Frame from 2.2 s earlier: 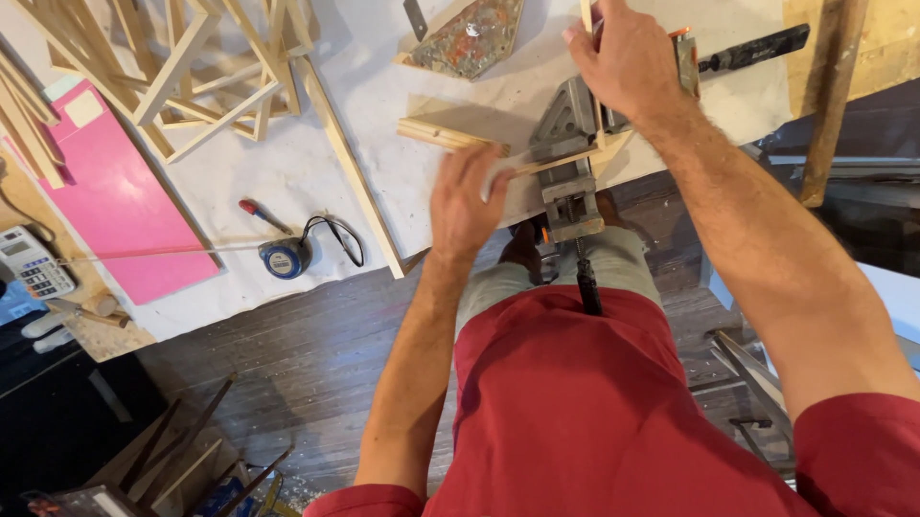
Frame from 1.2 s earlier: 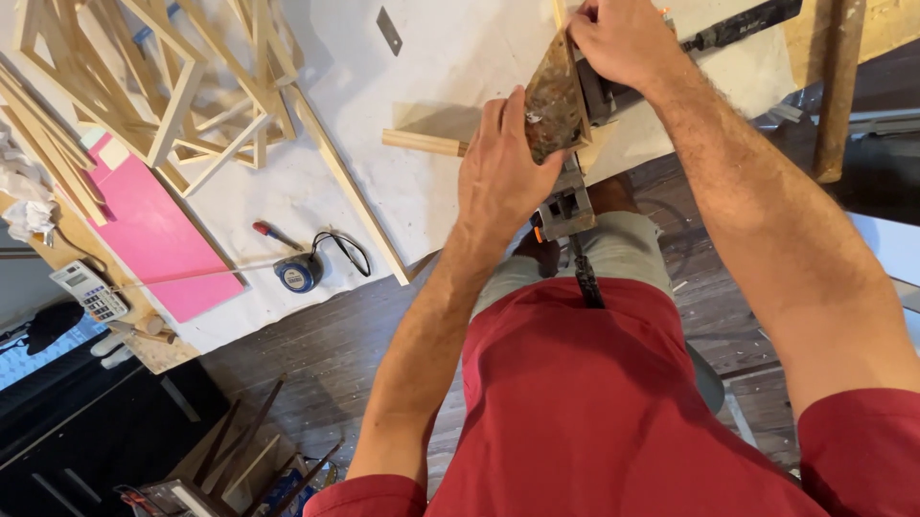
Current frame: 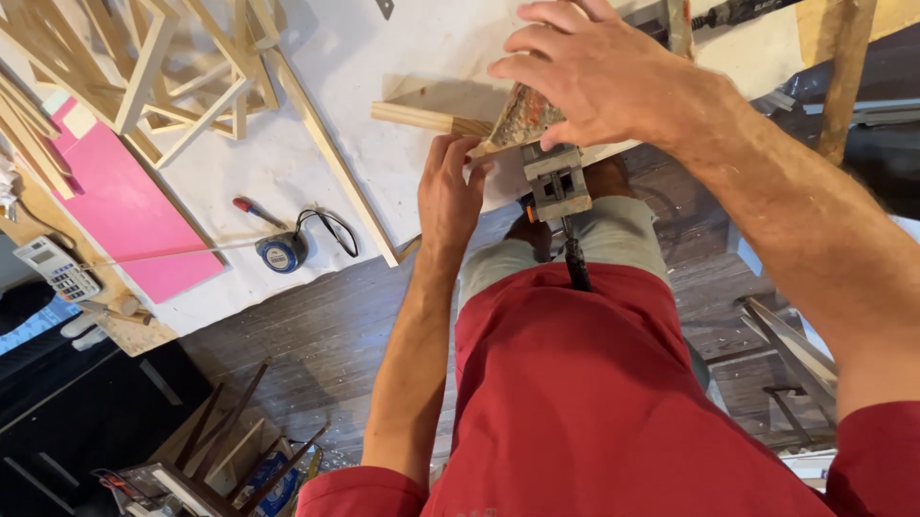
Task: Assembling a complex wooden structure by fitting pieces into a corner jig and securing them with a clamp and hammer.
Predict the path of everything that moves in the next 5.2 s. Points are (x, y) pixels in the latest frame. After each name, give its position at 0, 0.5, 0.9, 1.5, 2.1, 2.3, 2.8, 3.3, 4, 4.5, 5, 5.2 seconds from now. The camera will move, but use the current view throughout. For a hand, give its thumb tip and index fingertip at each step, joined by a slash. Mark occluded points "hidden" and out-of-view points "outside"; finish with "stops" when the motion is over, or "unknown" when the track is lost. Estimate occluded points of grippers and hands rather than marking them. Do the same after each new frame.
paint-splattered triangular block: (523, 118) (521, 126) (524, 122) (552, 94) (552, 94) (552, 94) (552, 94) (552, 94) (552, 94) (565, 67) (552, 85) (552, 85)
short thick pine block: (430, 119) (430, 119) (430, 119) (413, 155) (537, 177) (555, 167) (566, 154) (558, 154) (560, 147) (562, 146) (575, 133) (575, 133)
short thin wooden strip: (496, 148) (508, 150) (509, 151) (543, 137) stops
left hand: (485, 163)/(476, 141) (482, 166)/(475, 161) (478, 171)/(465, 160) (391, 184)/(383, 164) (470, 200)/(489, 177) (493, 181)/(505, 172) (506, 165)/(519, 153) (514, 167)/(519, 175) (517, 152)/(477, 103) (595, 84)/(544, 3) (514, 184)/(492, 47) (521, 185)/(497, 45)
right hand: (546, 148)/(500, 66) (551, 145)/(494, 74) (549, 152)/(493, 65) (641, 148)/(667, 178) (609, 137)/(624, 136) (612, 124)/(620, 125) (637, 142)/(626, 135) (579, 142)/(620, 121) (579, 134)/(623, 113) (593, 134)/(631, 118) (608, 244)/(618, 231) (602, 252)/(610, 238)

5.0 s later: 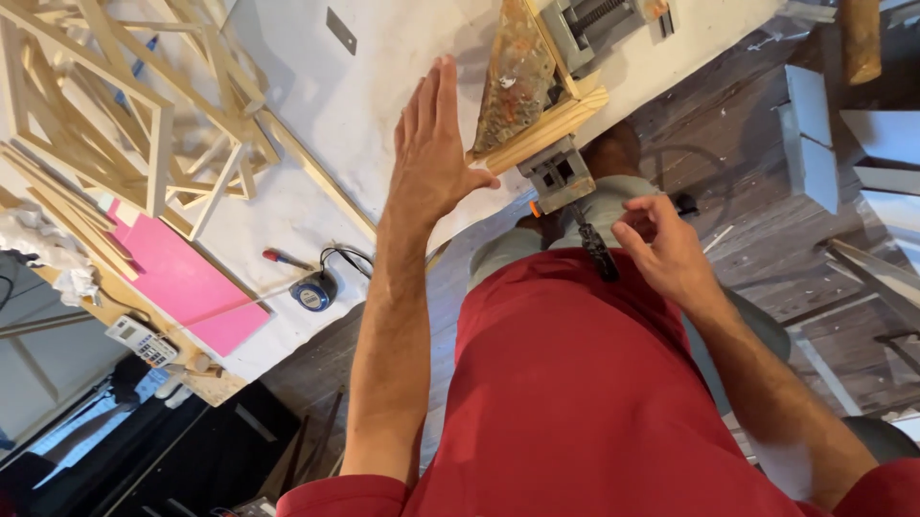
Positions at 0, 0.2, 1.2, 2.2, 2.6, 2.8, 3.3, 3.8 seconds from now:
paint-splattered triangular block: (516, 80) (516, 80) (522, 47) (523, 64) (523, 51) (500, 94) stops
gray metal corner clamp with black handles: (578, 60) (578, 60) (555, 161) (553, 163) (577, 57) (577, 57) (548, 61) (549, 79)
long thin wooden strip: (549, 40) (549, 40) (549, 40) (549, 40) (549, 40) (553, 48) (520, 44) (503, 31)
left hand: (505, 187)/(446, 61) (511, 187)/(450, 58) (565, 92)/(491, 14) (574, 128)/(475, 13) (567, 110)/outside outside outside/(480, 7) (480, 1)/(483, 3)
right hand: (617, 226)/(628, 209) (613, 235)/(621, 218) (600, 232)/(591, 228) (557, 232)/(576, 249) (585, 216)/(584, 204) (673, 62)/(702, 19) outside outside

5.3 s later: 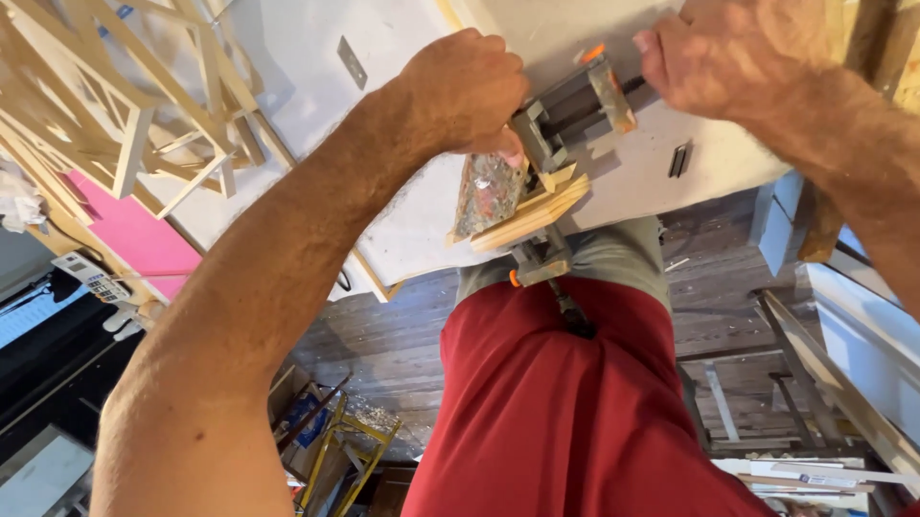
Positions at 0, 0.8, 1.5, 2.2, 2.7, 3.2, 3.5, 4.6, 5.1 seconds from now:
paint-splattered triangular block: (490, 187) (500, 158) (492, 160) (490, 162) (503, 160) (517, 158) (519, 156) (575, 277) (553, 159)
short thick pine block: (533, 214) (533, 214) (533, 214) (533, 214) (543, 213) (529, 224) (529, 233) (489, 263) (489, 263)
gray metal corner clamp with black handles: (546, 155) (560, 238) (566, 237) (573, 229) (572, 127) stops
long thin wooden strip: (451, 17) (524, 67) stops
left hand: (521, 174)/(485, 113) (471, 224)/(503, 211) (469, 230)/(498, 213) (478, 233)/(504, 212) (485, 230)/(513, 212) (483, 237)/(523, 210) (500, 275)/(528, 212) (622, 449)/(648, 402) (565, 198)/(550, 192)
right hand: (644, 38)/(682, 48) (592, 300)/(561, 292) (584, 295)/(573, 308) (583, 298)/(609, 290) (510, 239)/(562, 193) (514, 232)/(545, 206) (526, 243)/(540, 215) (777, 402)/(666, 289) (612, 306)/(594, 287)

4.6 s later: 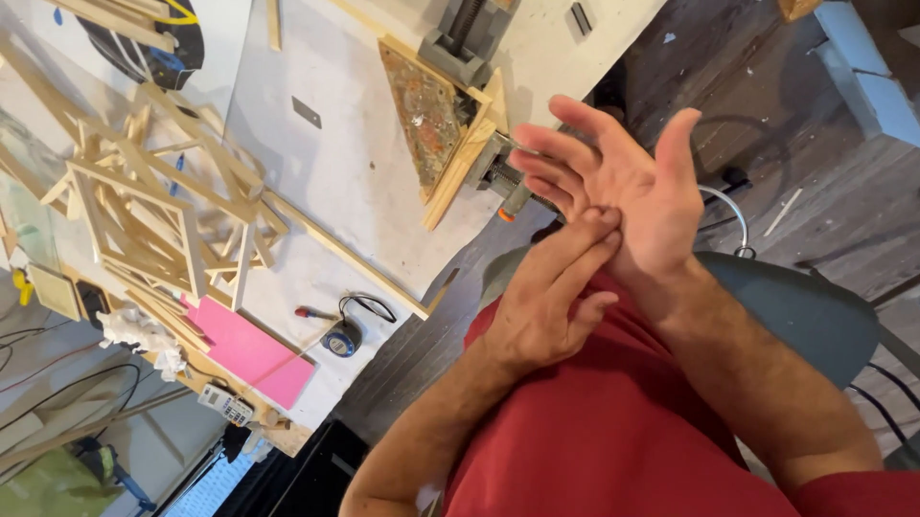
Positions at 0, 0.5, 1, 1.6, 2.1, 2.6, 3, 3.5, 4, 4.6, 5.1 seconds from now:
paint-splattered triangular block: (427, 122) (413, 73) (424, 55) (420, 61) (414, 62) (413, 66) (411, 68) (428, 96) (433, 105) stops
gray metal corner clamp with black handles: (463, 69) (463, 69) (475, 83) (471, 70) (472, 69) (475, 68) (472, 61) stops
left hand: (610, 295)/(613, 234) (486, 123)/(468, 123) (478, 127)/(479, 127) (472, 122)/(484, 134) (472, 116)/(485, 129) (469, 120)/(485, 131) (471, 126)/(482, 138) (460, 140)/(454, 116) (390, 245)/(377, 234) (387, 259)/(370, 252) (453, 231)/(449, 221)
right hand: (695, 123)/(551, 107) (599, 203)/(582, 202) (541, 237)/(537, 252) (528, 245)/(553, 251) (531, 230)/(543, 247) (529, 223)/(553, 246) (523, 131)/(496, 95) (477, 104)/(511, 69) (642, 92)/(645, 152) (628, 163)/(617, 194) (561, 53)/(584, 29)

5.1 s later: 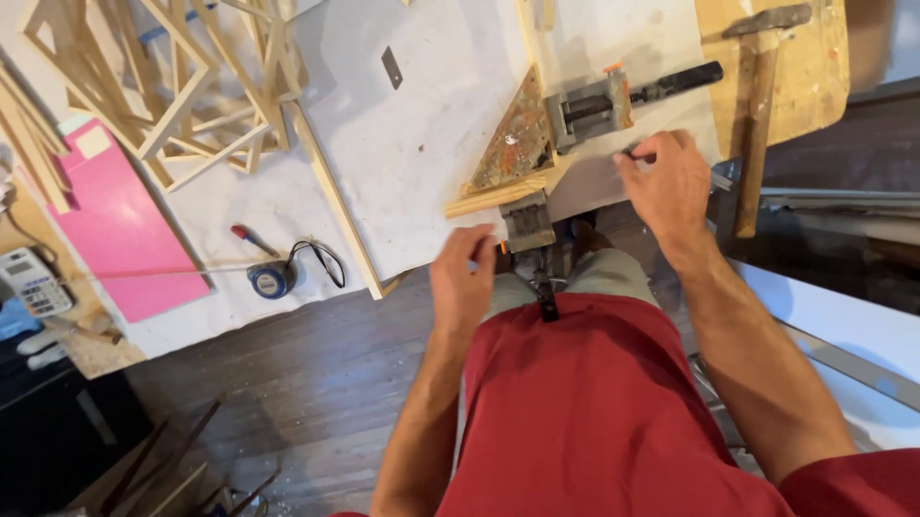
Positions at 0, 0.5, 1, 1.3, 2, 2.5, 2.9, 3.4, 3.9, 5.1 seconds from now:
wooden-handled hammer: (758, 115) (758, 115) (758, 115) (758, 115) (758, 115) (758, 115) (758, 115) (758, 115) (758, 115) (664, 157)
small dark strip of nails: (632, 152) (627, 231) (667, 237) (654, 227) (687, 77) hidden hidden hidden hidden hidden
left hand: (491, 239)/(494, 229) (622, 232)/(624, 220) (661, 234)/(668, 227) (660, 229)/(658, 224) (578, 204)/(573, 203) (611, 212)/(619, 212) (617, 221)/(619, 222) (544, 157)/(555, 171) (547, 160)/(555, 173) (550, 166)/(558, 172)
right hand: (616, 161)/(641, 158) (634, 248)/(633, 228) (665, 240)/(670, 219) (652, 232)/(671, 211) (681, 85)/(689, 55) (626, 214)/(625, 212) (622, 222)/(624, 219) (696, 190)/(692, 187) (730, 169)/(729, 169) (686, 214)/(690, 167)

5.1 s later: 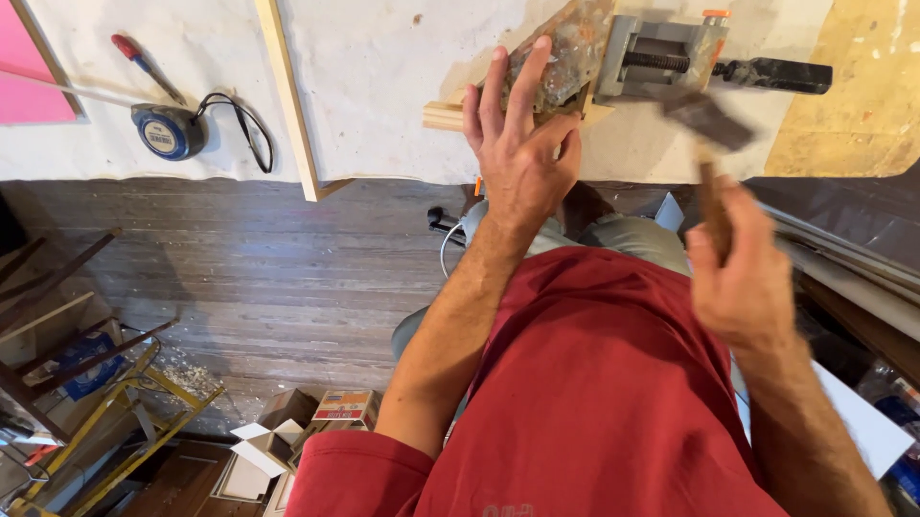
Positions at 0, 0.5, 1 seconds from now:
wooden-handled hammer: (707, 165) (640, 167) (726, 175)
left hand: (567, 120)/(575, 133) (578, 111)/(576, 132) (560, 123)/(537, 84)
right hand: (695, 241)/(726, 185) (646, 231)/(657, 182) (704, 242)/(743, 195)

